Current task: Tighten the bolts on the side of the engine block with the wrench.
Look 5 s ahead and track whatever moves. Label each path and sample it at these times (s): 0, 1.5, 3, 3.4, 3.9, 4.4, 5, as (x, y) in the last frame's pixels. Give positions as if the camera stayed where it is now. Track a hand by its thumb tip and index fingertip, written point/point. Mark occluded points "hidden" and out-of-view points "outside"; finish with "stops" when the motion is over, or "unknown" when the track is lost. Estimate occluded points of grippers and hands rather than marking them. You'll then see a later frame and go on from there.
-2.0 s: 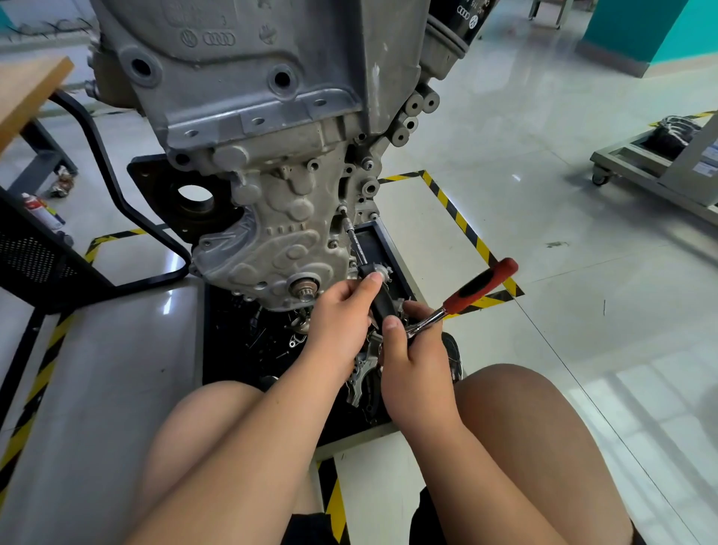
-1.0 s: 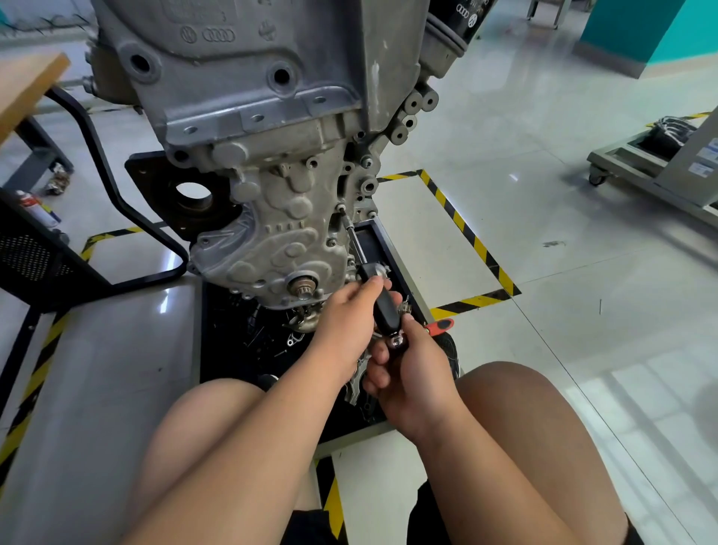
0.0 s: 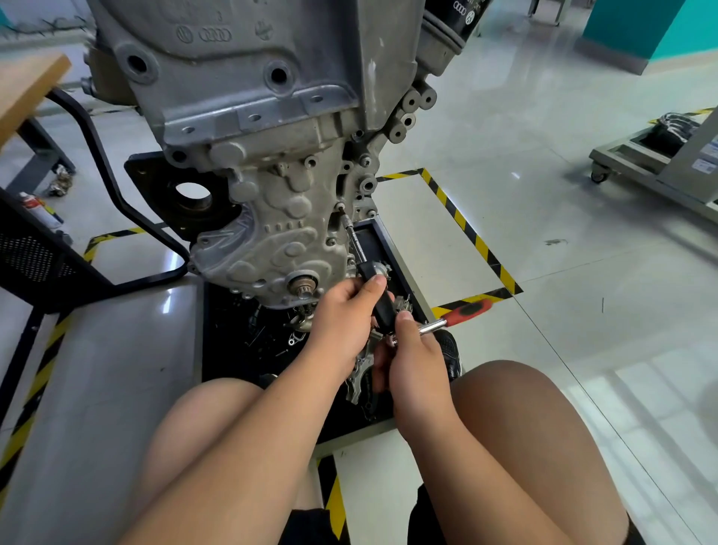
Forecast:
left hand: (385, 276)/(391, 292) (377, 272)/(388, 291) (376, 266)/(398, 287) (385, 267)/(387, 286) (380, 273)/(397, 288) (385, 270)/(397, 290) (379, 262)/(391, 289)
right hand: (401, 313)/(382, 327) (395, 312)/(377, 328) (406, 308)/(378, 341) (389, 313)/(385, 363) (412, 304)/(389, 349) (413, 303)/(390, 347) (393, 311)/(390, 364)

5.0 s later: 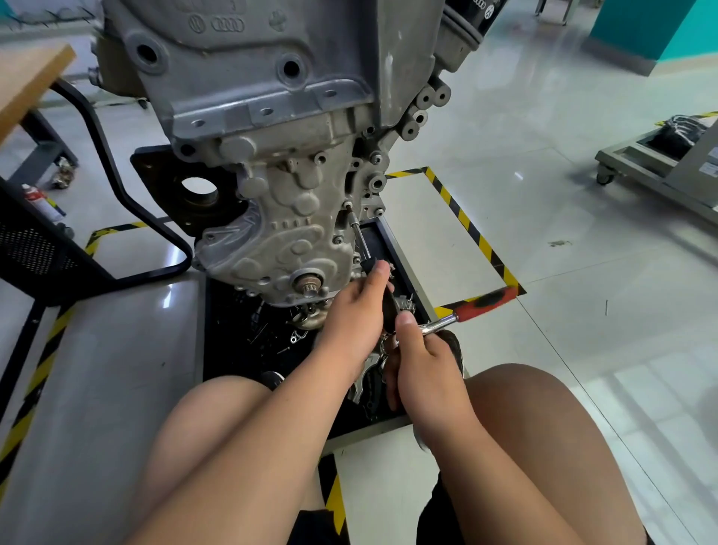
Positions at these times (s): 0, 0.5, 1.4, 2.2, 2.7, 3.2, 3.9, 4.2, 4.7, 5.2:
left hand: (388, 262)/(399, 289) (383, 270)/(396, 289) (393, 266)/(387, 283) (389, 269)/(387, 292) (389, 273)/(395, 289) (392, 274)/(402, 289) (395, 273)/(400, 290) (390, 280)/(402, 292) (390, 277)/(403, 290) (401, 279)/(399, 291)
right hand: (402, 312)/(398, 365) (407, 313)/(387, 365) (391, 316)/(391, 376) (390, 318)/(400, 376) (421, 308)/(395, 348) (411, 310)/(393, 360) (412, 310)/(393, 360) (419, 309)/(391, 351) (415, 309)/(392, 353) (403, 314)/(398, 367)

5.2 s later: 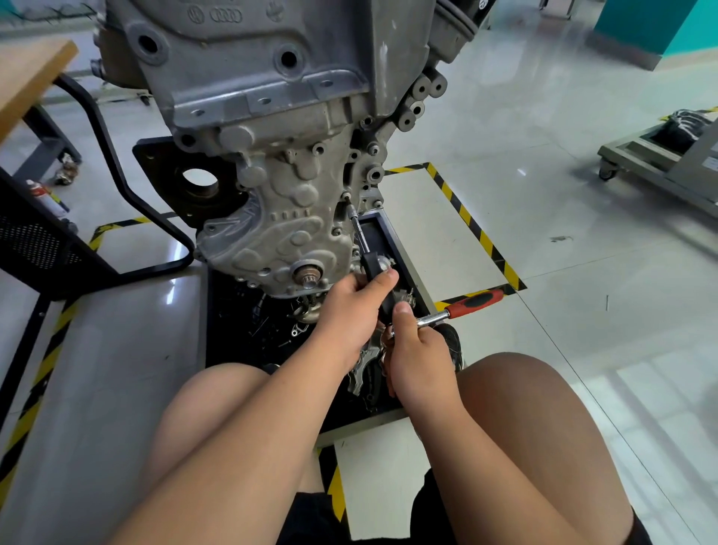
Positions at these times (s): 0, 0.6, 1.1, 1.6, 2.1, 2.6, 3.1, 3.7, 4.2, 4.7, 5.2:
red-handled ratchet wrench with black extension: (404, 326) (404, 325) (399, 327) (399, 326) (412, 324) (397, 328) (410, 324) (417, 322) (413, 321) (410, 320) (447, 323)
left hand: (398, 268)/(396, 280) (394, 269)/(393, 283) (385, 257)/(391, 277) (386, 258)/(396, 279) (388, 273)/(391, 290) (378, 268)/(393, 284) (381, 257)/(386, 276) (347, 195)/(365, 198) (349, 193)/(364, 200) (353, 193)/(369, 196) (349, 192)/(371, 200)
right hand: (400, 303)/(395, 354) (401, 301)/(394, 351) (405, 301)/(386, 350) (402, 299)/(390, 352) (391, 305)/(392, 353) (407, 302)/(381, 343) (386, 308)/(391, 351) (404, 301)/(391, 343) (392, 304)/(397, 345) (412, 288)/(385, 312) (432, 304)/(425, 325)

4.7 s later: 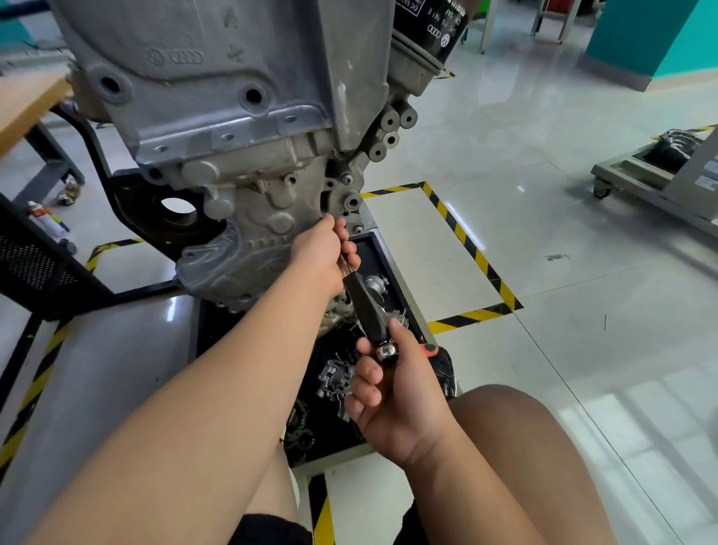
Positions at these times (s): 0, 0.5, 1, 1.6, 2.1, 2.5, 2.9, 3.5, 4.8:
red-handled ratchet wrench with black extension: (386, 349) (425, 353) (428, 351) (425, 346) (415, 343) (405, 349) (415, 343) (419, 341) (420, 340)
left hand: (332, 220)/(347, 223) (328, 218)/(350, 227) (365, 250)/(377, 249) (360, 239)/(373, 240) (378, 262)/(404, 277) (393, 284)/(399, 293) (391, 281)/(397, 289) (388, 281)/(397, 283) (394, 279)/(398, 287)
right hand: (387, 317)/(357, 344) (407, 334)/(400, 356) (412, 330)/(402, 358) (400, 325)/(391, 334) (426, 312)/(386, 318) (408, 326)/(384, 337) (396, 330)/(396, 310) (413, 325)/(402, 328) (402, 325)/(391, 334)

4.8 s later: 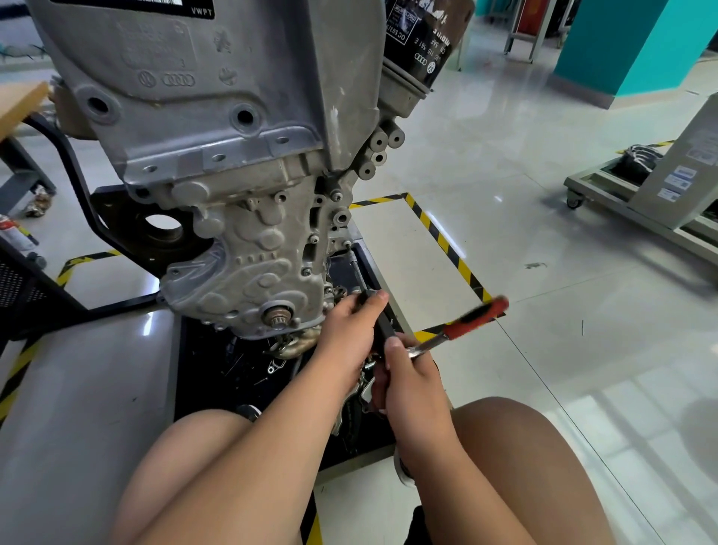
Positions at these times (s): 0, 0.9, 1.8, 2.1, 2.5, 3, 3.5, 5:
red-handled ratchet wrench with black extension: (411, 353) (401, 361) (409, 355) (401, 360) (403, 355) (406, 359) (405, 358) (400, 364)
left hand: (384, 293)/(387, 300) (380, 289)/(397, 311) (384, 295)/(397, 310) (385, 300)/(396, 313) (384, 301)/(392, 312) (382, 302)/(397, 311) (379, 305)/(391, 314) (387, 307)/(391, 328)
right hand: (393, 338)/(382, 348) (407, 341)/(377, 371) (413, 337)/(380, 373) (409, 339)/(378, 382) (380, 350)/(390, 362) (416, 339)/(387, 380) (386, 346)/(387, 357) (399, 345)/(369, 377)

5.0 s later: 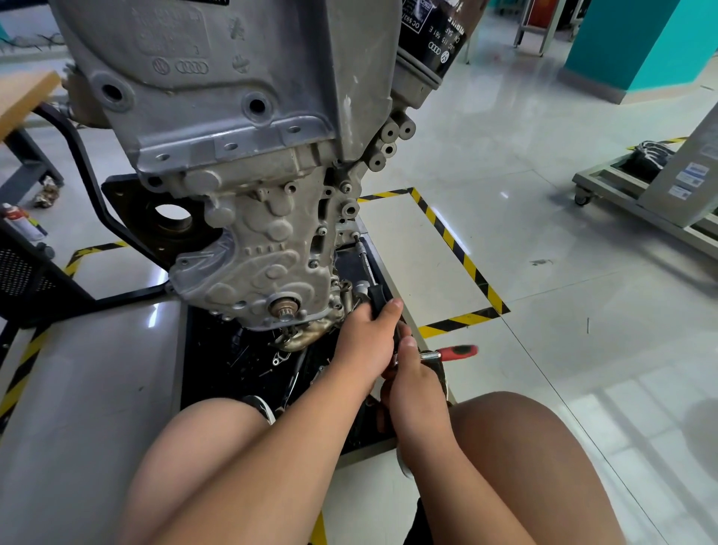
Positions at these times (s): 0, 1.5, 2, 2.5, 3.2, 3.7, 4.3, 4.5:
left hand: (394, 300)/(398, 321) (391, 295)/(398, 312) (388, 296)/(401, 315) (394, 292)/(401, 312) (384, 299)/(396, 307) (389, 297)/(396, 308) (389, 295)/(402, 310) (392, 290)/(405, 308)
right hand: (406, 338)/(375, 369) (409, 336)/(385, 368) (409, 338)/(380, 361) (393, 341)/(402, 347) (415, 332)/(378, 350) (388, 353)/(398, 314) (403, 337)/(385, 338) (386, 342)/(395, 309)

